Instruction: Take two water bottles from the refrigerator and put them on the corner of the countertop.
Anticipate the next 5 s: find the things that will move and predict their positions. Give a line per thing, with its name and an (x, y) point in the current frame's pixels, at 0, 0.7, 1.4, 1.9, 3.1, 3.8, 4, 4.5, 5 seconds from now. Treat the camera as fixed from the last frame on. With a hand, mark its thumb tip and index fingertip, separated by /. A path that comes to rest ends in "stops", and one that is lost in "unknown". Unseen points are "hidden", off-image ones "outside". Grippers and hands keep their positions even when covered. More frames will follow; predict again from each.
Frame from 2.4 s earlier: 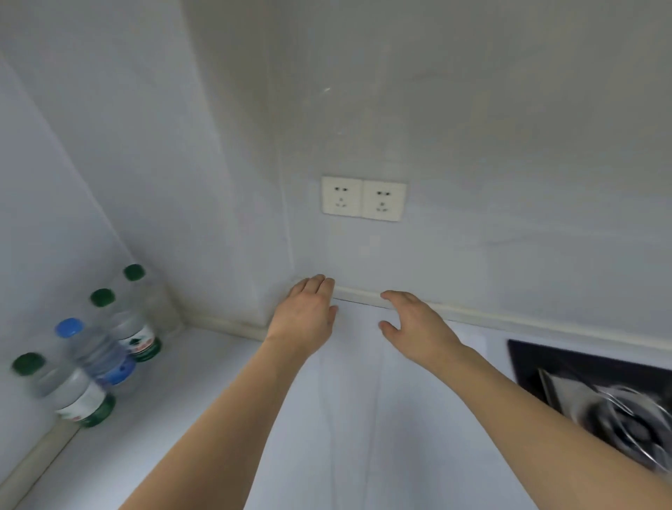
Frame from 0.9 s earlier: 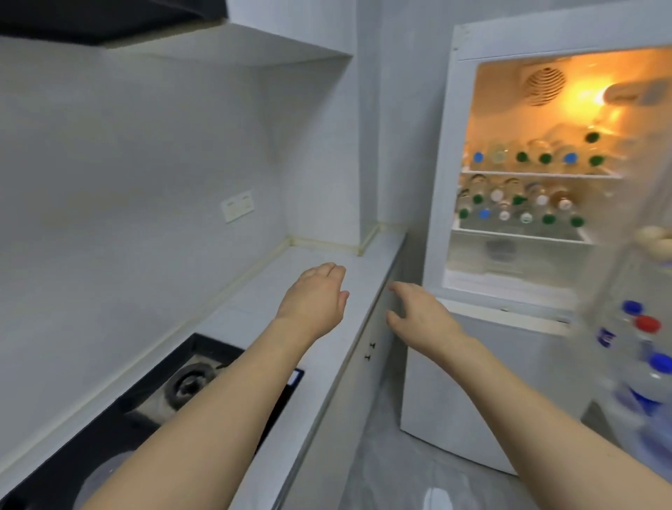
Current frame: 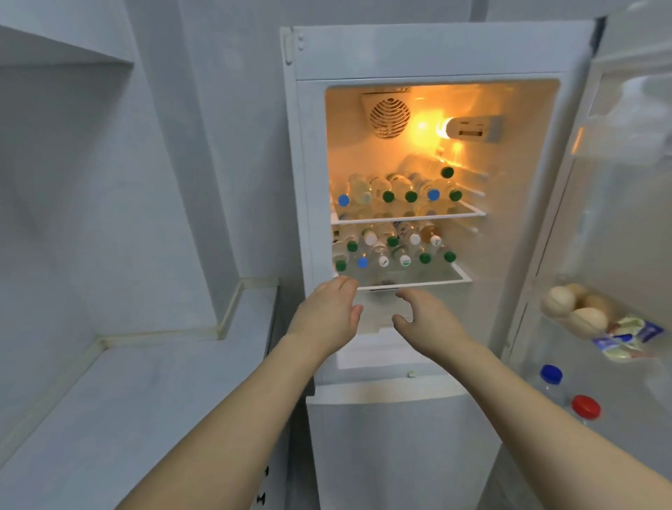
green-capped water bottle with green and white label: (402, 187) (402, 187) (402, 187) (399, 179) (382, 188) (287, 271) (256, 315) (200, 416) outside
green-capped ribbed clear water bottle: (430, 168) (430, 168) (430, 168) (426, 164) (424, 169) (366, 260) (332, 295) (252, 374) outside
left hand: (359, 302)/(354, 283) (396, 200)/(390, 196) (412, 202)/(408, 174) (406, 190)/(411, 173) (380, 159)/(367, 154) (282, 211)/(268, 213) (251, 256)/(238, 258) (183, 375)/(169, 376) outside
right hand: (396, 313)/(396, 289) (431, 193)/(433, 183) (433, 173)/(447, 160) (431, 170)/(445, 158) (441, 135)/(455, 142) (354, 194)/(371, 200) (317, 238)/(338, 238) (228, 342)/(241, 331) outside/(90, 494)

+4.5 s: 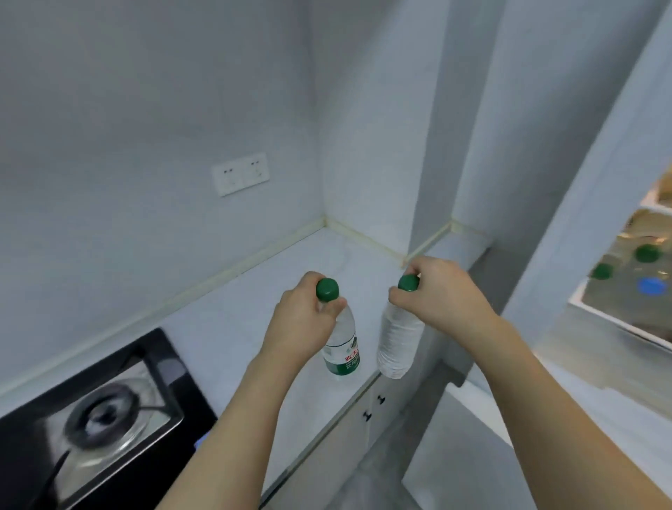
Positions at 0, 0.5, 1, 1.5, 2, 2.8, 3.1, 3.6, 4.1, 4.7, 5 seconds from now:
green-capped water bottle with green and white label: (339, 336) (186, 415) outside hidden hidden hidden hidden hidden hidden hidden hidden
green-capped ribbed clear water bottle: (400, 334) (256, 381) outside outside hidden hidden hidden hidden hidden hidden hidden
left hand: (340, 295)/(330, 288) (171, 372)/(158, 364) outside unknown
right hand: (392, 290)/(411, 288) (234, 349)/(245, 339) outside outside unknown

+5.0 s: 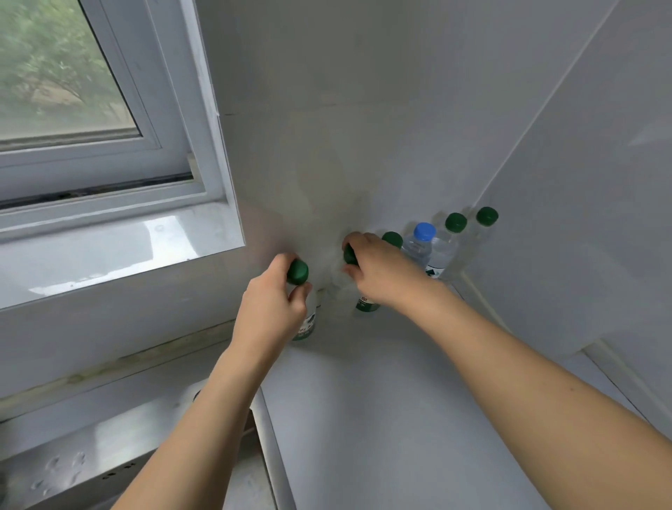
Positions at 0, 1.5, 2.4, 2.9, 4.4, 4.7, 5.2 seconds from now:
green-capped water bottle with green and white label: (304, 310) (313, 319) (358, 363) hidden hidden hidden hidden
left hand: (305, 281)/(298, 265) (321, 282)/(306, 267) (669, 477)/(665, 424) outside unknown
right hand: (345, 264)/(349, 250) (383, 327)/(391, 292) outside unknown

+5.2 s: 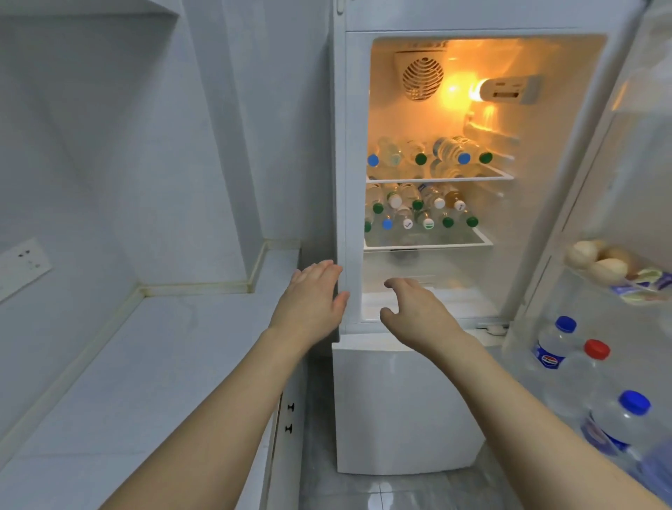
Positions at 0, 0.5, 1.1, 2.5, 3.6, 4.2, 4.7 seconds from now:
blue-capped ribbed clear water bottle: (373, 155) (373, 155) (373, 155) (377, 148) (383, 138) (397, 164) (327, 281)
green-capped clear water bottle: (416, 152) (416, 152) (416, 152) (416, 147) (430, 147) (459, 164) (371, 287)
left hand: (345, 288)/(340, 261) (407, 221)/(403, 200) (399, 168)/(392, 161) (374, 164)/(361, 150) (389, 153)/(386, 136) (388, 125)/(388, 117) (311, 241)/(301, 242)
right hand: (386, 305)/(387, 279) (432, 231)/(433, 218) (435, 173)/(438, 163) (411, 158)/(430, 143) (432, 152)/(439, 150) (464, 133)/(471, 141) (360, 242)/(379, 246)

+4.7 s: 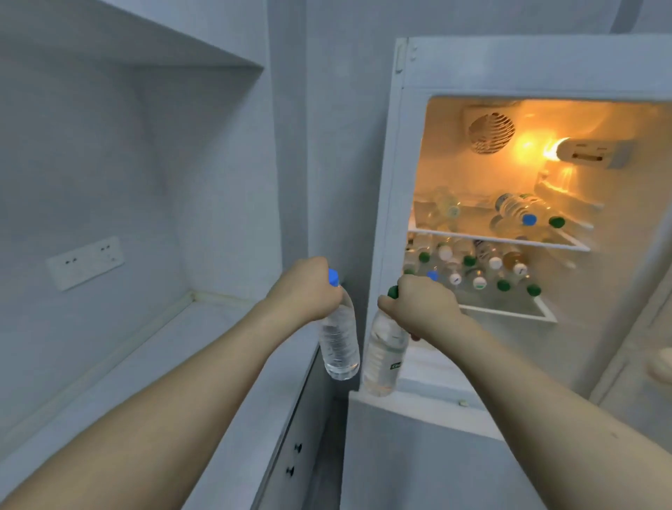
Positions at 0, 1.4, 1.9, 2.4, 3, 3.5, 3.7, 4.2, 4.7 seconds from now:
blue-capped ribbed clear water bottle: (338, 331) outside hidden hidden hidden hidden hidden hidden hidden
green-capped clear water bottle: (385, 347) outside hidden hidden hidden hidden hidden hidden hidden
left hand: (331, 285)/(319, 285) outside unknown
right hand: (384, 295)/(403, 304) outside unknown

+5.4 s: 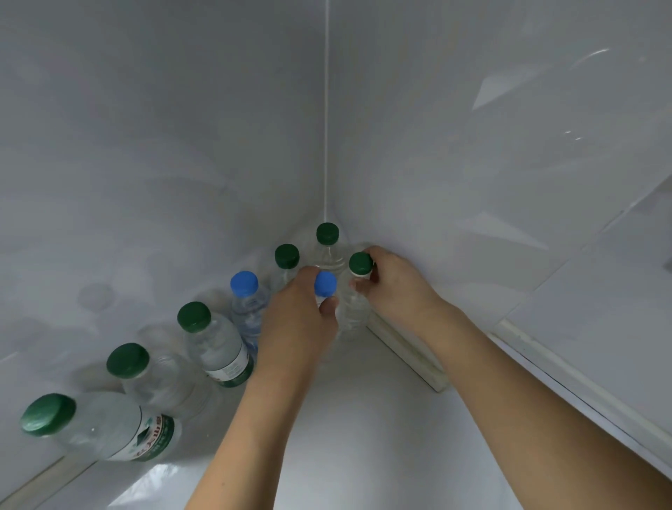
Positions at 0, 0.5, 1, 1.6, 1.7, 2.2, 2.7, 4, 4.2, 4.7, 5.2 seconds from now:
blue-capped ribbed clear water bottle: (324, 312) (370, 375) outside hidden hidden hidden hidden hidden hidden hidden hidden
left hand: (331, 290)/(321, 266) (369, 308)/(343, 266) outside unknown
right hand: (353, 278)/(356, 267) (443, 348)/(457, 302) outside unknown

